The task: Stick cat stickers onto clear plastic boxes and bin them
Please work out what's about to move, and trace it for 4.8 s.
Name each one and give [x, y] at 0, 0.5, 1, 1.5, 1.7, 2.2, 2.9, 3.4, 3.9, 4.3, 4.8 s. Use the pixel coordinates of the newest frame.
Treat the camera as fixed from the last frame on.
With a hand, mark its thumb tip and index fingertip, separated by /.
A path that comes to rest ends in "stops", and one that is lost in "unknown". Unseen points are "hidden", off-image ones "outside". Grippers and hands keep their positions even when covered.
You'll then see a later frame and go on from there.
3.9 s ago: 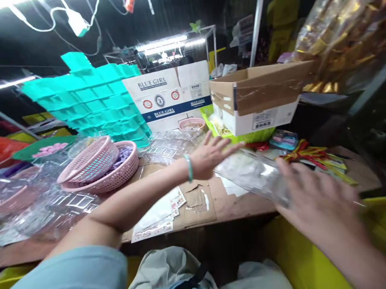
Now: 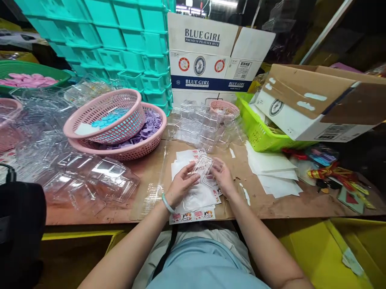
clear plastic box lid: [200, 168] [190, 163] [167, 155] [161, 153] [161, 153] [161, 153] [161, 153] [161, 153] [166, 150] [170, 148] [191, 172]
clear plastic box lid: [206, 165] [225, 163] [230, 152] stops
white cat sticker sheet: [196, 193] [196, 193] [196, 193] [196, 193] [189, 195] [199, 188] [203, 188] stops
cat sticker: hidden hidden [199, 161] [199, 161] [199, 161] [203, 161] [207, 161] [205, 145] [202, 151] [213, 136] [206, 152]
left hand: [200, 174]/[197, 163] [190, 165]/[192, 158] [170, 162]/[161, 143] [190, 176]/[188, 167] [190, 175]/[190, 168] [195, 164]/[194, 167] [200, 170]/[200, 172] [198, 160]/[204, 161] [179, 157]/[176, 147] [182, 159]/[177, 140] [189, 165]/[195, 164]
right hand: [209, 167]/[210, 158] [230, 155]/[226, 152] [211, 169]/[206, 162] [196, 200]/[197, 178] [196, 200]/[197, 178] [195, 176]/[196, 162] [208, 161]/[205, 161] [201, 169]/[198, 159] [207, 154]/[208, 156] [203, 162]/[216, 148] [209, 171]/[205, 161]

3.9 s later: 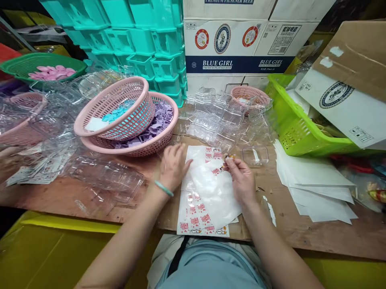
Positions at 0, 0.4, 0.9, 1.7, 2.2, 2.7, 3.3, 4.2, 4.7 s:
clear plastic box lid: [176, 152] [180, 152] [204, 185] [210, 184] stops
cat sticker: [221, 167] [241, 147] [226, 169] [222, 184] [215, 187] [216, 185] [215, 185] [222, 191] [225, 194]
left hand: [191, 160]/[188, 147] [194, 163]/[189, 140] [202, 175]/[209, 171] [207, 198]/[209, 175] [206, 197]/[208, 175] [206, 196]/[208, 175] [209, 190]/[209, 178] [213, 192]/[210, 179] [208, 196]/[207, 181]
right hand: [226, 161]/[226, 163] [220, 172]/[238, 154] [226, 180]/[223, 170] [227, 185]/[228, 193] [223, 186]/[224, 193] [222, 185]/[223, 193] [221, 184]/[223, 192] [229, 181]/[232, 186] [224, 177]/[218, 175]

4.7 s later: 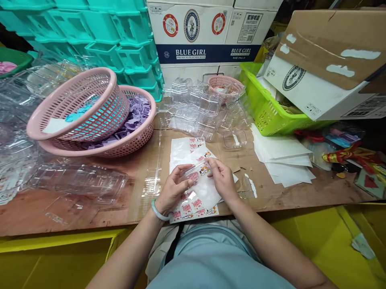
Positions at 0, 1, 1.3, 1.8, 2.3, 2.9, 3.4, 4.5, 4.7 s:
clear plastic box lid: [197, 171] [137, 158] stops
white cat sticker sheet: [204, 187] [203, 180] [200, 181] [198, 178] [200, 181] [202, 185] stops
cat sticker: [204, 157] [207, 156] hidden hidden hidden hidden [209, 165] [210, 162] [208, 161]
left hand: [193, 180]/[192, 168] [198, 159]/[196, 156] [196, 159]/[198, 155] [190, 158]/[194, 158] [199, 163]/[202, 159] [201, 162]/[201, 160] [203, 166]/[201, 162] [192, 157]/[200, 160] [200, 165]/[199, 162]
right hand: [207, 161]/[202, 160] [214, 160]/[212, 156] [200, 168]/[197, 156] [202, 167]/[200, 160] [205, 170]/[201, 161] [207, 170]/[204, 163] [212, 168]/[208, 163] [217, 169]/[207, 165] [212, 171]/[206, 165]

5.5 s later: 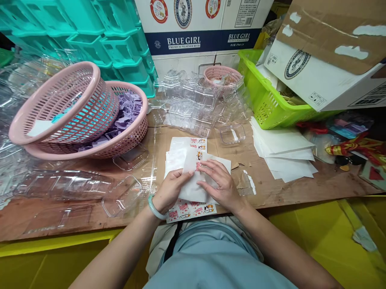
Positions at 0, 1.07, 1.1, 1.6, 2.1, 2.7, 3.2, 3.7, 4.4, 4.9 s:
clear plastic box lid: [232, 135] [232, 135] [232, 135] [232, 135] [231, 134] [213, 158] [199, 172] stops
white cat sticker sheet: [199, 178] [207, 176] [207, 177] [177, 172] [180, 178] stops
cat sticker: [199, 160] [257, 144] [266, 143] [210, 157] [269, 132] [246, 148] [217, 161] [205, 175] stops
left hand: [196, 171]/[200, 173] [209, 168]/[205, 177] [208, 166]/[203, 172] [210, 160]/[216, 161] [228, 141]/[219, 130] [209, 160]/[204, 147] [195, 182]/[193, 165] [188, 177]/[189, 165] [188, 177]/[189, 165] [194, 180]/[190, 167]
right hand: [200, 181]/[196, 169] [271, 144]/[266, 142] [278, 143]/[273, 142] [210, 174]/[214, 155] [267, 131]/[264, 131] [243, 157]/[243, 148] [217, 164]/[215, 164] [203, 174]/[204, 181] [201, 175]/[202, 181] [199, 176]/[201, 184]

